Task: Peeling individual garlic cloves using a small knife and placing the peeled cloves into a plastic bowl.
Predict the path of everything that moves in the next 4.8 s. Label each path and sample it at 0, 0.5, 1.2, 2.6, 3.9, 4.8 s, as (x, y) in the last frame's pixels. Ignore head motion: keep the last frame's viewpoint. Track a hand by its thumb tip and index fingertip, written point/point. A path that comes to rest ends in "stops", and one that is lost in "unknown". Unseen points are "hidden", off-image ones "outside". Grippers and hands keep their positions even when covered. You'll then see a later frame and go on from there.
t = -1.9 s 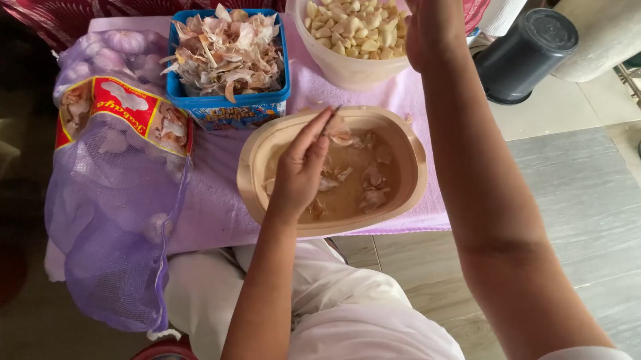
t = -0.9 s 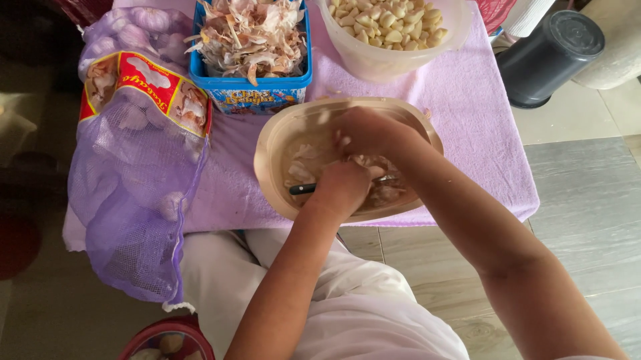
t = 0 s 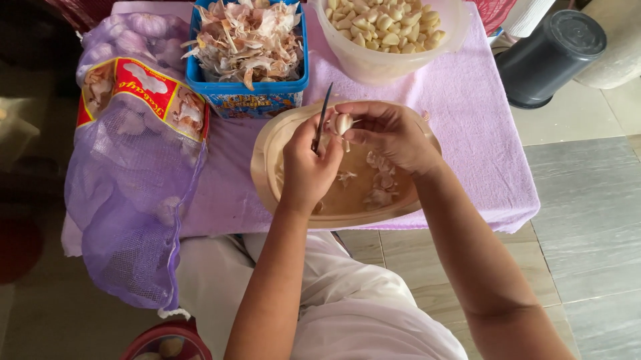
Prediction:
small dark-handled knife: (319, 135) (325, 129) (303, 134) (319, 143) (342, 138) (342, 135)
garlic clove: (343, 124) (336, 131) (346, 120) (343, 134) (360, 122) (360, 119)
left hand: (338, 139)/(335, 114) (340, 145)/(331, 121) (316, 131)/(314, 120) (343, 141)/(342, 136) (350, 144)/(351, 114) (347, 140)/(349, 117)
right hand: (344, 138)/(340, 108) (335, 139)/(335, 118) (347, 118)/(347, 113) (352, 137)/(350, 126) (367, 120)/(361, 112) (361, 117)/(359, 108)

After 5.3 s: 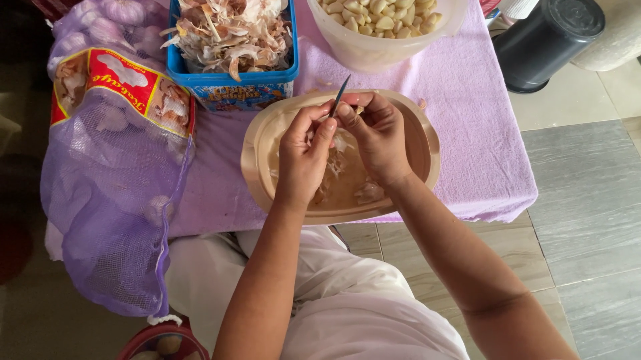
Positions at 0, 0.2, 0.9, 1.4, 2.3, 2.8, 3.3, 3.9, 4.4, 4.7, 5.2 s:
small dark-handled knife: (330, 117) (330, 116) (329, 114) (307, 117) (335, 121) (333, 120) (334, 120) (338, 124) (334, 122) stops
garlic clove: (350, 109) (349, 107) (347, 107) (351, 96) (356, 102) (352, 104) (351, 107) (356, 106) (353, 108) stops
left hand: (332, 122)/(334, 109) (330, 119)/(334, 109) (326, 120)/(329, 106) (309, 115)/(310, 98) (336, 129)/(338, 103) (331, 124)/(338, 104) (330, 126)/(335, 104) (340, 129)/(343, 102) (336, 128)/(341, 104) (334, 127)/(339, 104) (330, 125)/(333, 100)
right hand: (341, 106)/(343, 99) (349, 103)/(344, 98) (338, 110)/(339, 97) (359, 97)/(352, 87) (354, 102)/(350, 92) (357, 103)/(352, 92) (351, 114)/(354, 95) (355, 108)/(353, 90) (355, 108)/(353, 91) (352, 109)/(347, 85) (351, 114)/(347, 97)

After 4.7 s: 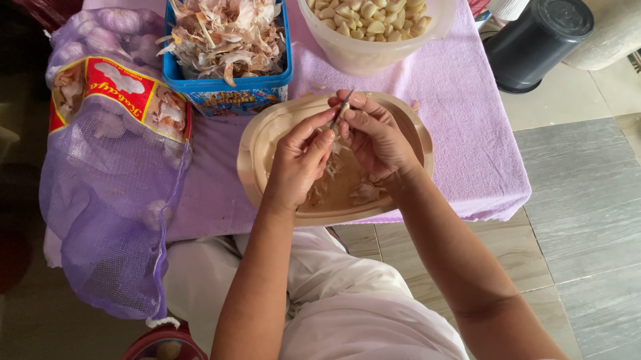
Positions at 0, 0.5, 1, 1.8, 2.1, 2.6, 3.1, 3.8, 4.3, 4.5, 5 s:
small dark-handled knife: (332, 125) (328, 123) (330, 126) (330, 124) (331, 124) (335, 128) (330, 126) (325, 123) (317, 120) stops
garlic clove: (346, 109) (344, 111) (348, 109) (347, 109) (350, 108) (351, 105) (347, 108) (347, 112) outside hidden hidden
left hand: (330, 131)/(335, 108) (326, 128)/(329, 104) (334, 130)/(337, 102) (329, 128)/(332, 102) (330, 130)/(334, 102) (334, 135)/(336, 105) (329, 129)/(335, 105) (324, 129)/(326, 104) (320, 125)/(326, 107) (322, 126)/(327, 113) (317, 123)/(320, 102)
right hand: (348, 113)/(342, 89) (347, 118)/(343, 101) (345, 110)/(346, 100) (343, 109)/(345, 101) (351, 104)/(347, 95) (353, 104)/(347, 98) (350, 106)/(346, 105) (347, 115)/(349, 95) outside outside (343, 98)/(332, 83)

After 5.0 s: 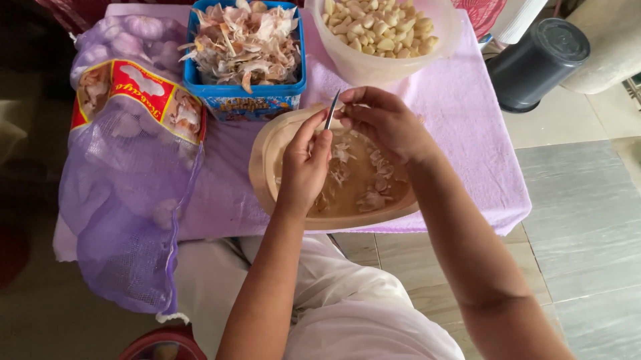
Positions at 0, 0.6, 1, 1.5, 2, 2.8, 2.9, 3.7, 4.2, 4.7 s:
small dark-handled knife: (327, 128) (334, 134) (334, 136) (324, 145) (322, 145) (331, 137) stops
garlic clove: (345, 108) (342, 117) (343, 121) (334, 127) (332, 128) (337, 125) (339, 127) (341, 116) (345, 118) (346, 120)
left hand: (326, 134)/(329, 113) (337, 140)/(335, 112) (336, 140)/(335, 114) (329, 134)/(330, 117) (322, 132)/(325, 124) (334, 138)/(335, 127) (335, 138)/(337, 128) (338, 139)/(332, 109) (338, 142)/(338, 117) (337, 140)/(340, 115)
right hand: (351, 111)/(341, 96) (349, 115)/(344, 108) (349, 120)/(346, 112) (331, 125)/(338, 115) (339, 120)/(339, 111) (344, 121)/(346, 113) (343, 124)/(346, 115) (350, 124)/(348, 103) (345, 124)/(348, 113) (347, 123)/(350, 114)

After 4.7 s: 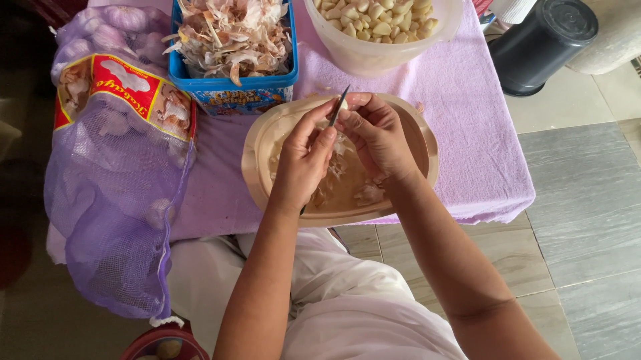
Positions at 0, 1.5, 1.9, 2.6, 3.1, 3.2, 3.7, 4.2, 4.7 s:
small dark-handled knife: (330, 124) (323, 122) (322, 124) (321, 174) (294, 107) (294, 107) (316, 117) (305, 121) (295, 136)
garlic clove: (342, 107) (354, 99) (376, 94) hidden hidden hidden hidden hidden hidden
garlic clove: hidden hidden hidden hidden hidden hidden (335, 120) (321, 115) (306, 118)
left hand: (332, 128)/(335, 102) (323, 127)/(328, 101) (323, 127)/(328, 99) (345, 165)/(343, 166) (297, 113)/(295, 94) (299, 114)/(297, 96) (325, 122)/(320, 108) (320, 119)/(321, 117) (297, 111)/(301, 128)
right hand: (343, 111)/(345, 101) (364, 93)/(356, 89) (389, 87)/(382, 78) (377, 98)/(367, 89) (328, 144)/(314, 141) (331, 148)/(328, 142) (343, 114)/(339, 106) (322, 119)/(324, 105) (308, 128)/(309, 108)

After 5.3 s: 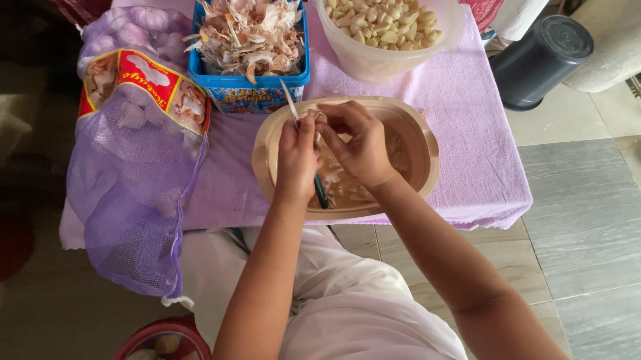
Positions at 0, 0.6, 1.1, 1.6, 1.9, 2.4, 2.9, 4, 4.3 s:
small dark-handled knife: (302, 138) (303, 140) (300, 132) (322, 129) (336, 127) (339, 127) (336, 123) (330, 118) (317, 115)
garlic clove: (317, 118) (312, 118) (321, 121) (334, 117) (351, 113) (354, 113) (348, 119) (348, 114) (350, 109)
left hand: (308, 111)/(308, 129) (303, 107)/(310, 125) (329, 125)/(320, 120) (326, 119)/(328, 104) (341, 132)/(334, 100) (344, 133)/(344, 108) (338, 127)/(339, 114) (331, 121)/(330, 109) (318, 116)/(314, 103)
right hand: (316, 123)/(318, 107) (313, 130)/(317, 118) (324, 125)/(325, 114) (341, 115)/(336, 108) (353, 109)/(350, 96) (354, 110)/(353, 102) (338, 116)/(343, 109) (341, 119)/(345, 108) (360, 110)/(354, 97)

